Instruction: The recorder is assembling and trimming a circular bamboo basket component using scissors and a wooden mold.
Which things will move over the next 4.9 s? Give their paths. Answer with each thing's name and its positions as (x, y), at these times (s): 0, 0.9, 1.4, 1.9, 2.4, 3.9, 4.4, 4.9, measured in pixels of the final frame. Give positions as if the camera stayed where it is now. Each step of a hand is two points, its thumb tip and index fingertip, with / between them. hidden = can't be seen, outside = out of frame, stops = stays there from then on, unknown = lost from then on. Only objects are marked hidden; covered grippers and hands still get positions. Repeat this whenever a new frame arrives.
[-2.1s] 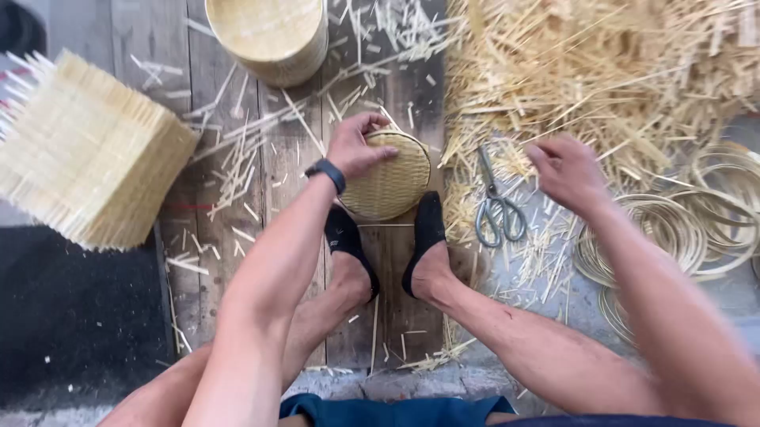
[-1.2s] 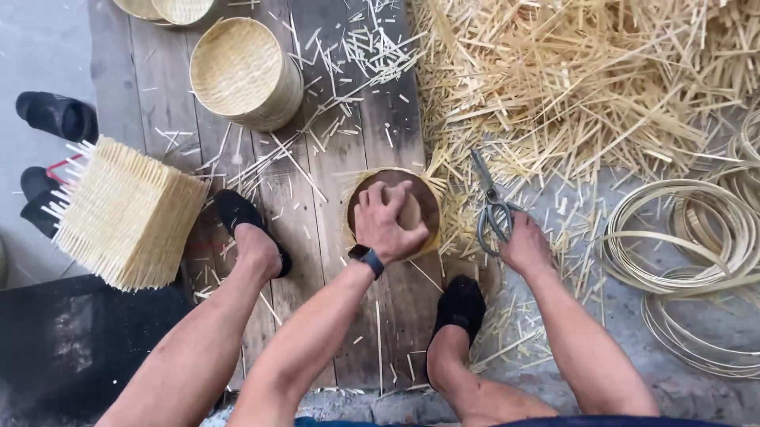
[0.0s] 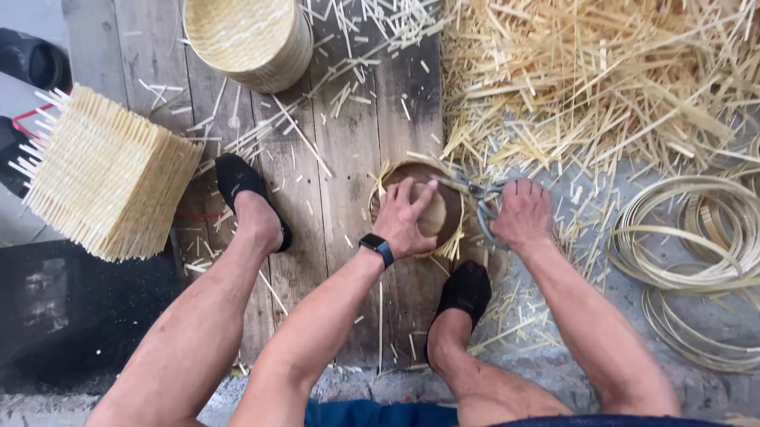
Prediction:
large metal scissors: (477, 192) (480, 198) (496, 196) (487, 193) (472, 186) (487, 196) (533, 174) (529, 172)
left hand: (430, 241)/(435, 183) (432, 230)/(408, 174) (431, 228)/(413, 174) (435, 225)/(428, 175) (431, 227)/(420, 173) (425, 233)/(426, 171) (440, 229)/(405, 180) (419, 173)/(412, 169)
right hand: (488, 204)/(512, 193) (499, 216)/(511, 203) (494, 215)/(530, 199) (494, 211)/(521, 199) (478, 205)/(509, 188) (496, 208)/(517, 194) (519, 209)/(551, 200) (455, 200)/(456, 201)

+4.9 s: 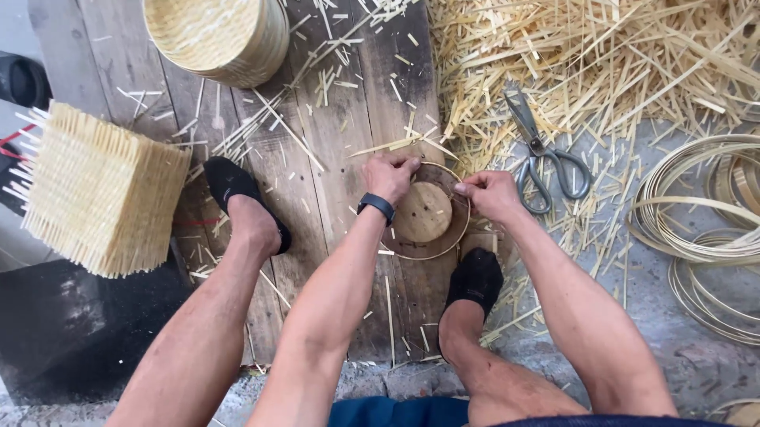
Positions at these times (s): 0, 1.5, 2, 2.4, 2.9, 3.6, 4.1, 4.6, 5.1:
round wooden mold with knob: (423, 210) (427, 192) (448, 224) (467, 220) (450, 215) (403, 220) (430, 227) (415, 223) (402, 222)
round woven bamboo tray: (423, 211) (419, 179) (398, 205) (381, 186) (237, 27) (225, 22) (229, 17) stops
woven bamboo mat: hidden hidden hidden hidden hidden hidden (117, 198) (94, 192) outside
left hand: (417, 162)/(410, 159) (397, 221)/(394, 204) (349, 185)/(369, 198) (344, 226)/(333, 204) (247, 95)/(263, 83) (247, 86)/(245, 63) (184, 224)/(157, 216) (113, 205)/(115, 198) outside
right hand: (458, 186)/(460, 187) (461, 212)/(480, 191) (460, 229)/(466, 191) (517, 220)/(511, 177) (513, 228)/(521, 181) (485, 219)/(480, 186) (512, 204)/(499, 196) (498, 202)/(492, 194) (498, 200)/(493, 196)

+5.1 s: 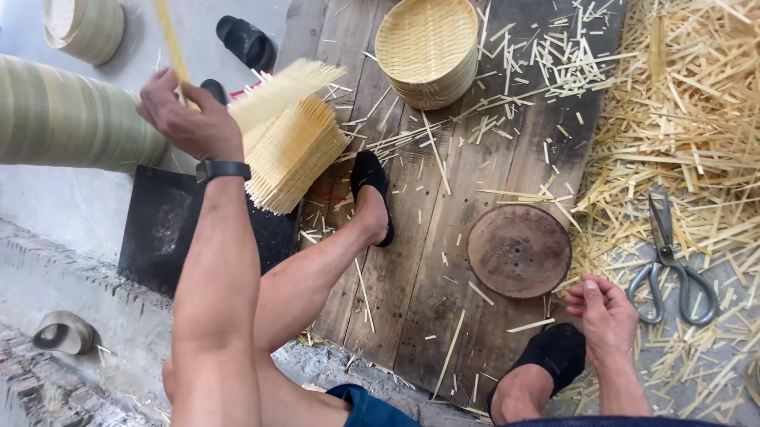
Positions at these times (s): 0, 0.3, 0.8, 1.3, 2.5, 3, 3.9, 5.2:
woven bamboo mat: (172, 45) (258, 86) (501, 143) (515, 242) (502, 221) (525, 232) stops
woven bamboo mat: (283, 95) (322, 47) (363, 75) stops
thin bamboo hoop: hidden hidden hidden hidden hidden outside (572, 344) (561, 256)
left hand: (186, 89)/(182, 86) (239, 112)/(242, 104) (486, 223)/(488, 214) (464, 226)/(455, 219) (478, 259)/(476, 263) (553, 325)/(555, 331) (582, 221)/(560, 269) (509, 192)/(506, 212)
right hand: (589, 285)/(584, 279) (600, 282)/(591, 277) (631, 261)/(591, 252) (551, 261)/(557, 251) (710, 302)/(751, 308) outside (570, 280)/(570, 260) (658, 273)/(614, 267)

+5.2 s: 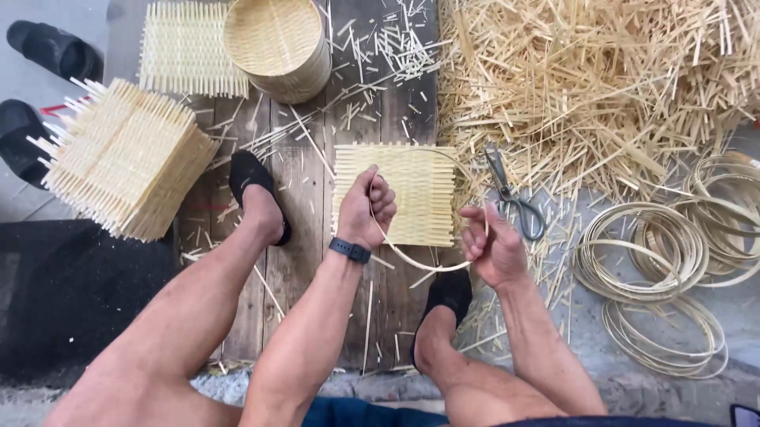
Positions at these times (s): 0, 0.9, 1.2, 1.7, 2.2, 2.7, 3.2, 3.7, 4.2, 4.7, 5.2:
woven bamboo mat: (395, 195) (395, 195) (395, 195) (395, 195) (398, 199) (393, 181) (392, 182) (396, 177) (397, 181) (398, 194) (393, 213)
thin bamboo hoop: (429, 210) (407, 202) (402, 197) (401, 199) (403, 203) (399, 192) (399, 199) (400, 194) (401, 196) (399, 207) (396, 215)
left hand: (374, 164)/(376, 183) (364, 195)/(362, 190) (360, 194)/(356, 189) (358, 196)/(351, 191) (360, 198)/(356, 194) (394, 152)/(395, 143) (392, 156)/(392, 155) (395, 150)/(394, 153) (398, 148)/(393, 155) (361, 174)/(355, 189) (401, 190)/(389, 175)
right hand: (498, 202)/(469, 207) (449, 196)/(454, 192) (443, 192)/(447, 189) (443, 200)/(450, 197) (445, 199)/(451, 194) (395, 233)/(393, 247) (388, 232)/(387, 239) (403, 199)/(405, 198) (411, 147)/(413, 156) (374, 164)/(391, 162) (517, 204)/(532, 202)

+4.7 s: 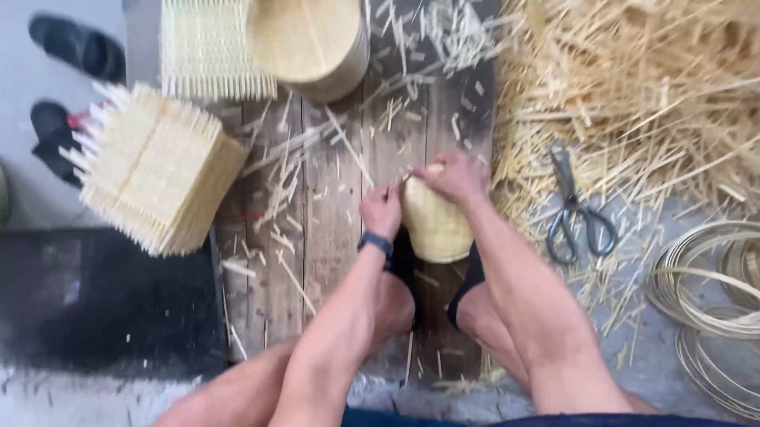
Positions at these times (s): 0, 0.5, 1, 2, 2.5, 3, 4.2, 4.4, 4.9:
large metal scissors: (572, 204) (572, 204) (570, 189) (510, 212) (520, 209) (519, 211) (515, 199) (518, 209) (524, 208)
round wooden mold with knob: hidden hidden (436, 193) (448, 213) (442, 212) (450, 217) (450, 210) stops
woven bamboo mat: (437, 216) (432, 237) (453, 206) (463, 216) (458, 211) (468, 216) (469, 208) (463, 209) (470, 207)
thin bamboo hoop: (437, 216) (434, 224) (436, 196) (448, 215) (442, 214) (450, 218) (450, 210) stops
left hand: (394, 178)/(388, 193) (439, 199)/(426, 178) (409, 245)/(417, 231) (459, 236)/(444, 180) (434, 247)/(465, 193) (466, 239)/(452, 180) (464, 239)/(454, 180) (452, 242)/(460, 186) (471, 237)/(459, 179)
right hand: (409, 171)/(429, 165) (582, 227)/(602, 223) (561, 232)/(587, 215) (519, 230)/(541, 222) (532, 222)/(547, 218) (516, 225)/(544, 214) (509, 219)/(542, 210) (528, 224)/(543, 221) (525, 223)/(546, 214)

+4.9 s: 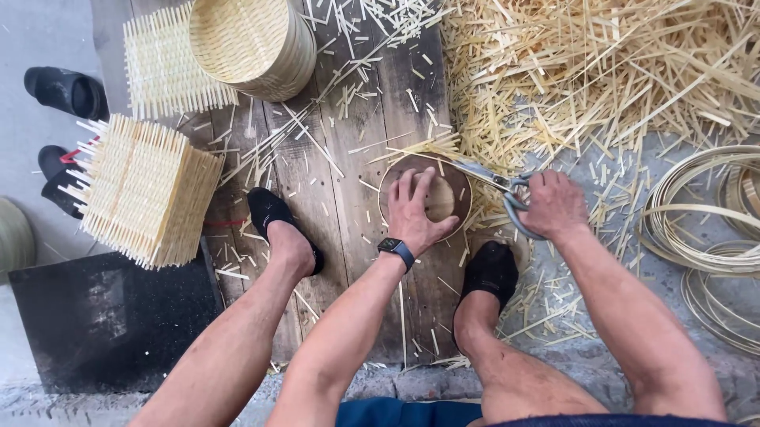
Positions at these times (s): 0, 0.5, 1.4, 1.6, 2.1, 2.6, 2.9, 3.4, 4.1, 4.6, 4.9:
large metal scissors: (502, 183) (491, 182) (550, 167) stops
round wooden mold with knob: (425, 198) (428, 201) (435, 207) (433, 216) (436, 217) (437, 208) (438, 194) (429, 209) (479, 209) (582, 216) (585, 210)
woven bamboo mat: (425, 198) (428, 201) (435, 207) (433, 216) (436, 217) (437, 208) (438, 195) (426, 208) (411, 207) (405, 191) (373, 81)
thin bamboo hoop: (425, 198) (428, 201) (435, 207) (433, 216) (436, 217) (437, 208) (438, 195) (426, 208) (411, 207) (405, 191) (373, 81)
left hand: (453, 220)/(430, 166) (443, 233)/(442, 174) (454, 229)/(428, 175) (422, 167)/(414, 161) (432, 166)/(424, 170) (399, 197)/(390, 200) (405, 217)/(413, 217) (395, 209)/(393, 191) (366, 182)/(378, 189) (450, 211)/(445, 191) (345, 144)/(355, 123)
right hand: (513, 196)/(535, 182) (500, 199)/(530, 172) (546, 202)/(576, 180) (475, 210)/(481, 200) (470, 203)/(478, 206) (476, 213)/(474, 217) (470, 219)/(463, 222) (469, 214)/(497, 190) (491, 213)/(485, 177) (555, 218)/(601, 190) (562, 216)/(607, 191)

